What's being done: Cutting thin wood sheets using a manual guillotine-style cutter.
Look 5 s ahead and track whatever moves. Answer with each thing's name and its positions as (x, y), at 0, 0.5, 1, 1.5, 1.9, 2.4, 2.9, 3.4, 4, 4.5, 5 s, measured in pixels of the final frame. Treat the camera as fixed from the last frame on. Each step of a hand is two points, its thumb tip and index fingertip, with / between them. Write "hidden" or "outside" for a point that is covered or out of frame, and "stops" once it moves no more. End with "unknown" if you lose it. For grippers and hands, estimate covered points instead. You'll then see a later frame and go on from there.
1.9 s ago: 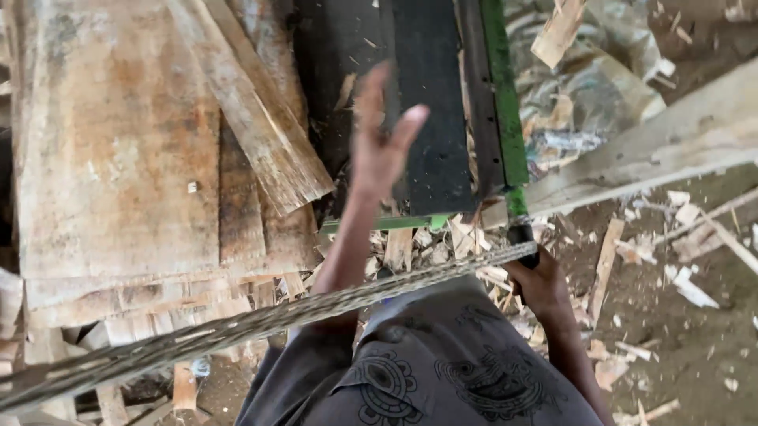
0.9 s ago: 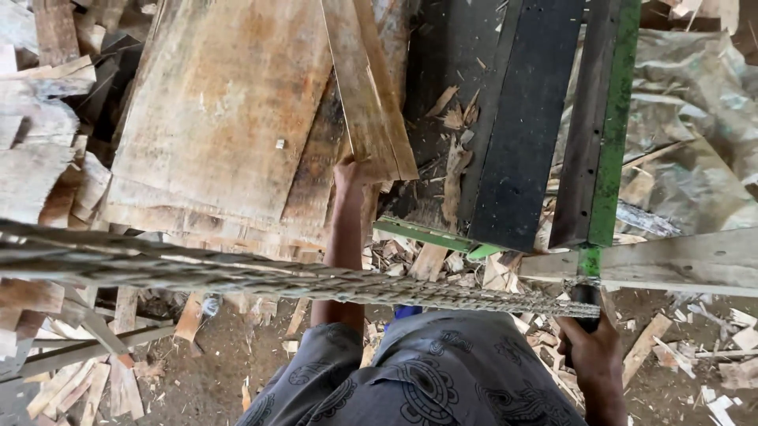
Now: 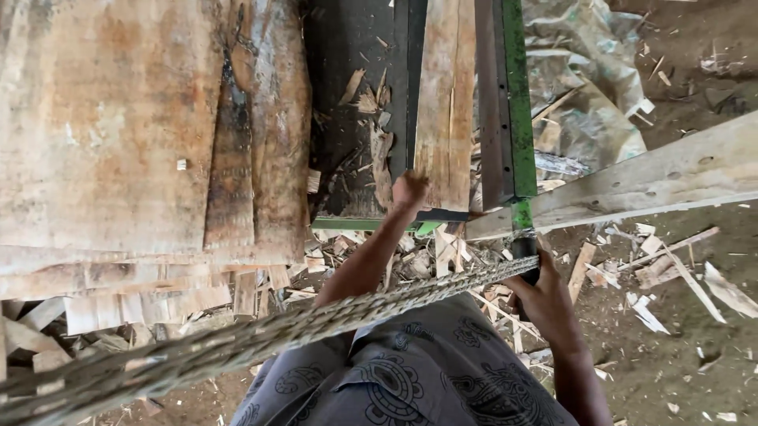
narrow wood veneer strip: (447, 89) (443, 79) (445, 94) (423, 99) (407, 112) (336, 149) (348, 141) (331, 138) (366, 75) (409, 117) (364, 122)
green cutter blade lever with black handle: (509, 101) (498, 97) (504, 112) (489, 114) (493, 113) (501, 111) (523, 105) (504, 117) (505, 87) (500, 104) (501, 95)
braided rope: (284, 331) (284, 331) (411, 327) (298, 346) (298, 346) (298, 346) (469, 299) (277, 343) stops
left hand: (427, 177)/(423, 172) (434, 165)/(427, 169) (432, 157)/(427, 159) (405, 163)/(409, 162) (360, 198)/(361, 186) (219, 147)/(224, 135) (229, 130)/(227, 111) (217, 148)/(214, 137) (314, 184)/(310, 172) (365, 253)/(367, 215) (272, 207)/(286, 220)
right hand: (508, 276)/(523, 249) (502, 277)/(519, 251) (510, 272)/(515, 252) (493, 278)/(502, 257) (498, 281)/(509, 258) (508, 271)/(518, 246) (548, 254)/(537, 248) (504, 272)/(514, 257) (506, 271)/(515, 257) (506, 274)/(513, 252) (501, 269)/(509, 248)

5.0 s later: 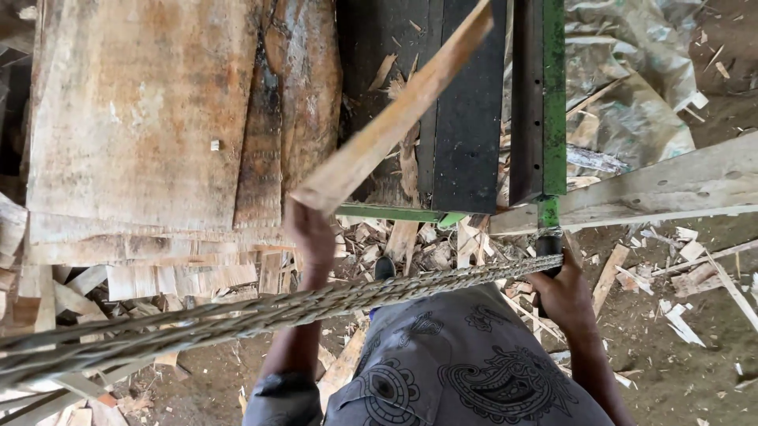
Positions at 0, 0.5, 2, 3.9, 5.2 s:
narrow wood veneer strip: (397, 118) (361, 130) (361, 88) hidden hidden
wide orange-brown veneer sheet: (140, 95) (140, 95) (140, 95) (140, 95) (138, 119)
green cutter blade lever with black handle: (541, 95) (544, 97) (549, 105) hidden (539, 78)
braided rope: (284, 312) (363, 337) (146, 290) stops
left hand: (302, 198)/(315, 212) (247, 165)/(242, 151) (257, 113)/(257, 120) outside (241, 219)/(227, 209)
right hand: (531, 274)/(540, 253) (549, 272)/(562, 243) (547, 281)/(558, 261) unknown

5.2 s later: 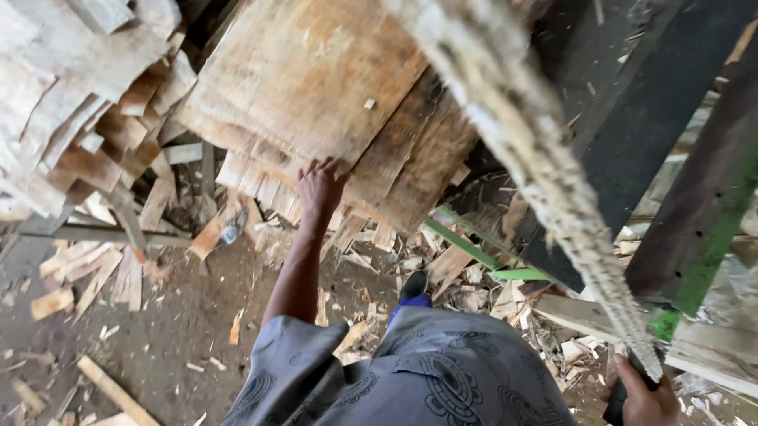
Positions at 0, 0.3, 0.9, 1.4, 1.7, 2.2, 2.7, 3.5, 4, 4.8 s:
wide orange-brown veneer sheet: (332, 53) (326, 65) (372, 27) (345, 36) (333, 11) (423, 110) (413, 120) (494, 98) (532, 127) (507, 141)
green cutter blade lever with black handle: (705, 189) (695, 200) (719, 183) (723, 178) (728, 165) stops
left hand: (348, 176)/(340, 162) (351, 171)/(336, 152) (347, 172)/(340, 160) (343, 158)/(343, 141) (328, 147)/(334, 123) (503, 298)/(508, 249) (288, 239)/(272, 243) (440, 265)/(439, 267) (423, 267)/(429, 266) (403, 247)/(418, 249)
right hand: (618, 359)/(619, 356) (620, 353)/(621, 352) (617, 361)/(617, 359) (606, 379)/(623, 381) (568, 383)/(577, 375) (528, 263)/(507, 255) (477, 274)/(489, 261) (432, 209)/(440, 205) (467, 278)/(465, 265) (558, 341)/(564, 329)

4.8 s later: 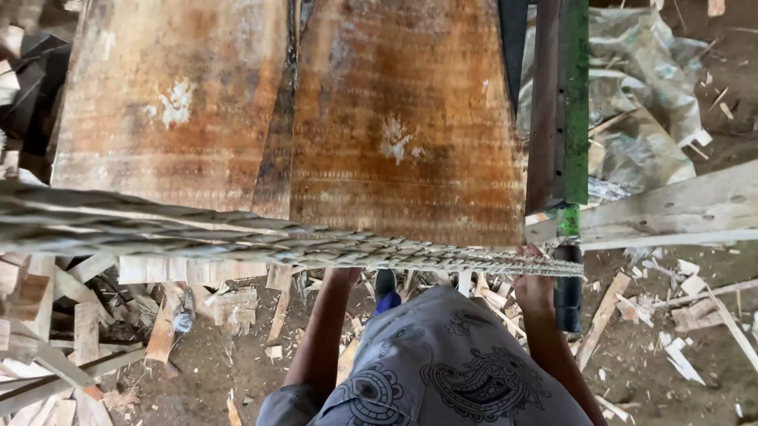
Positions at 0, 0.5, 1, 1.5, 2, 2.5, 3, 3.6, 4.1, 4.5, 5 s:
wide orange-brown veneer sheet: (405, 95) (399, 75) (403, 81) (411, 78) (439, 65) (475, 78) (477, 76) (431, 65) (412, 52) (340, 72) (290, 126)
green cutter blade lever with black handle: (563, 101) (563, 101) (563, 101) (551, 84) (564, 91) (586, 109) (577, 106) (586, 62) (551, 70) (530, 62) (532, 77)
braided rope: (296, 243) (296, 243) (296, 243) (296, 243) (316, 295) (360, 261) (369, 252) (326, 227) (302, 264) (259, 222) (261, 230)
left hand: (345, 239)/(361, 234) (346, 219)/(358, 216) (355, 215)/(364, 211) (373, 216)/(377, 210) (385, 195)/(384, 192) (366, 192)/(365, 189) (356, 189)/(356, 185) (386, 185)/(387, 177) (378, 178)/(384, 179) (331, 169)/(334, 161) (327, 196)/(335, 194)
right hand: (518, 261)/(520, 248) (531, 244)/(527, 238) (531, 246)/(529, 247) (580, 264)/(567, 251) (532, 284)/(554, 255) (521, 279)/(550, 252) (505, 275)/(536, 248) (573, 267)/(591, 231) (508, 273)/(530, 258) (516, 277)/(531, 258) (517, 272)/(535, 250)

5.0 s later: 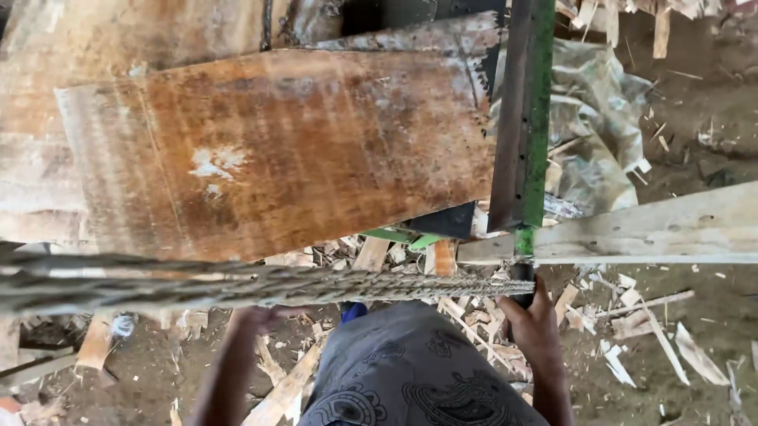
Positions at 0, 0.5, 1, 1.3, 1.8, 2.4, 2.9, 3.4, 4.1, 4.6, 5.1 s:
wide orange-brown veneer sheet: (290, 148) (282, 146) (279, 117) (311, 92) (345, 74) (346, 74) (382, 66) (382, 66) (382, 66) (371, 61) (261, 165)
green cutter blade lever with black handle: (526, 112) (528, 115) (542, 122) (554, 133) (567, 130) (545, 139) (561, 120) (640, 111) (576, 125) (583, 121) (597, 155)
braided rope: (267, 284) (267, 284) (267, 284) (267, 284) (342, 241) (293, 268) (323, 213) (717, 123) (389, 307) (317, 293) (333, 301)
left hand: (309, 212)/(316, 211) (328, 227)/(342, 228) (299, 194)/(299, 184) (310, 152)/(302, 144) (339, 141)/(336, 143) (339, 141)/(335, 140) (487, 279)/(495, 264) (746, 395)/(701, 335) (476, 268)/(485, 259) (395, 150)/(393, 153) (149, 160)/(163, 169)
right hand: (501, 297)/(516, 275) (499, 295)/(517, 271) (510, 303)/(528, 271) (523, 303)/(542, 277) (547, 296)/(571, 264) (508, 294)/(526, 279) (530, 290)/(550, 268) (558, 300)/(575, 276) (532, 306)/(548, 278) (528, 295)/(543, 274) (529, 298)/(531, 286)

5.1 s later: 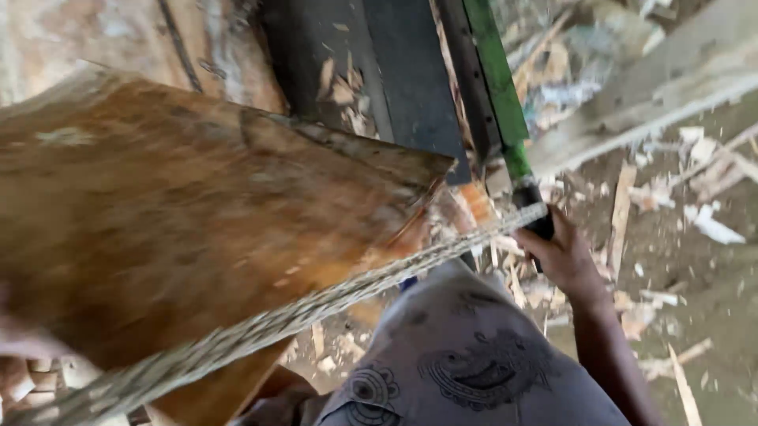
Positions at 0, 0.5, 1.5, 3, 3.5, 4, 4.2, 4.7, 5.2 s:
wide orange-brown veneer sheet: (189, 219) (209, 207) (149, 102) (220, 76) (229, 84) (240, 60) (247, 60) (265, 75) (293, 73)
green cutter blade lever with black handle: (486, 71) (489, 68) (489, 68) (428, 41) (423, 34) (457, 39) (462, 40) (462, 62) (476, 61)
braided rope: (290, 319) (326, 321) (326, 321) (380, 322) (295, 360) (339, 318) (338, 314) (321, 319) (371, 304)
left hand: (104, 252)/(119, 255) (61, 280)/(67, 277) outside (384, 126)/(384, 126) (380, 122)/(384, 123) (383, 123)/(389, 124) (386, 122)/(391, 126) (377, 129)/(382, 130) (370, 138)/(376, 139)
right hand: (517, 233)/(520, 218) (464, 243)/(483, 205) (426, 177)/(437, 174) (511, 233)/(519, 206) (512, 226)/(518, 206) (518, 233)/(524, 204) (519, 234)/(522, 202) (513, 237)/(522, 206) (513, 238)/(522, 213)

